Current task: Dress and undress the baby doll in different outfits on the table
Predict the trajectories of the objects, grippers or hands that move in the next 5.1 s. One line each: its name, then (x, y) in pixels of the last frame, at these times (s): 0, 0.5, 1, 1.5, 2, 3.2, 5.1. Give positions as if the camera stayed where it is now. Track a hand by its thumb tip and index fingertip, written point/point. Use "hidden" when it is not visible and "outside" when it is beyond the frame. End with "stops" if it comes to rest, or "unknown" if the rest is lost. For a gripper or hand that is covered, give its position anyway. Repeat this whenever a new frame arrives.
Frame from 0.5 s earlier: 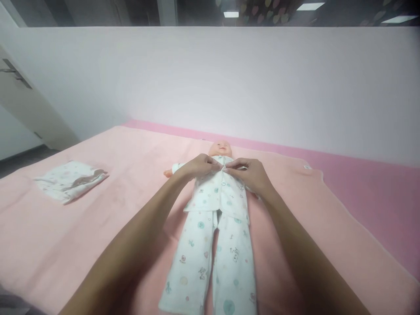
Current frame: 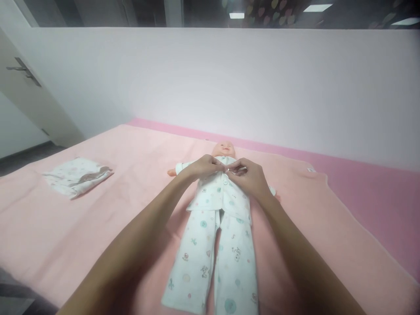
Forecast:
left hand: (229, 171)/(222, 175) (225, 169)/(221, 171) (223, 159)/(222, 156) (224, 155)/(225, 157) (226, 155)/(227, 158) (226, 159)/(224, 157) (175, 166)/(179, 169)
right hand: (227, 172)/(229, 170) (228, 170)/(230, 170) (231, 159)/(230, 158) (227, 156)/(228, 157) (226, 157)/(225, 159) (228, 159)/(227, 155) (277, 191)/(270, 190)

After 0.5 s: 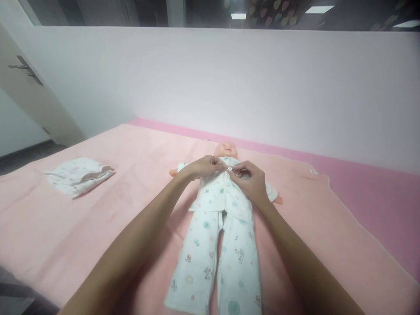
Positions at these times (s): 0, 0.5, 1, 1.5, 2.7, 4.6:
left hand: (228, 170)/(224, 172) (226, 160)/(224, 157) (227, 156)/(227, 158) (229, 156)/(230, 158) (229, 160)/(227, 157) (177, 166)/(180, 169)
right hand: (231, 171)/(232, 170) (234, 160)/(232, 158) (229, 157)/(230, 158) (228, 158)/(228, 159) (231, 160)/(230, 155) (279, 192)/(272, 191)

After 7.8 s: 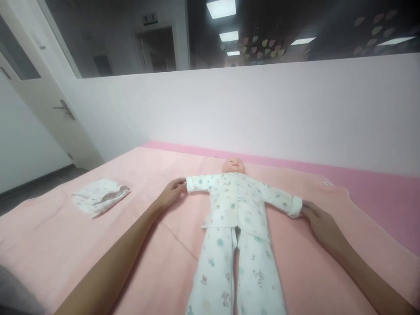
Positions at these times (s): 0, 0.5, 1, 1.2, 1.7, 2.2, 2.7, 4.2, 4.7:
white patterned baby shirt: (236, 201) (236, 200) (236, 201) (236, 201) (239, 201) (239, 206) (238, 206) (240, 209) (243, 203)
left hand: (188, 185)/(193, 181) (192, 189)/(190, 185) (190, 188)/(189, 188) (190, 190)/(190, 186) (206, 226)/(202, 215) (209, 226)/(205, 233) (212, 230)/(206, 240) (211, 235)/(202, 241) (239, 193)/(234, 198)

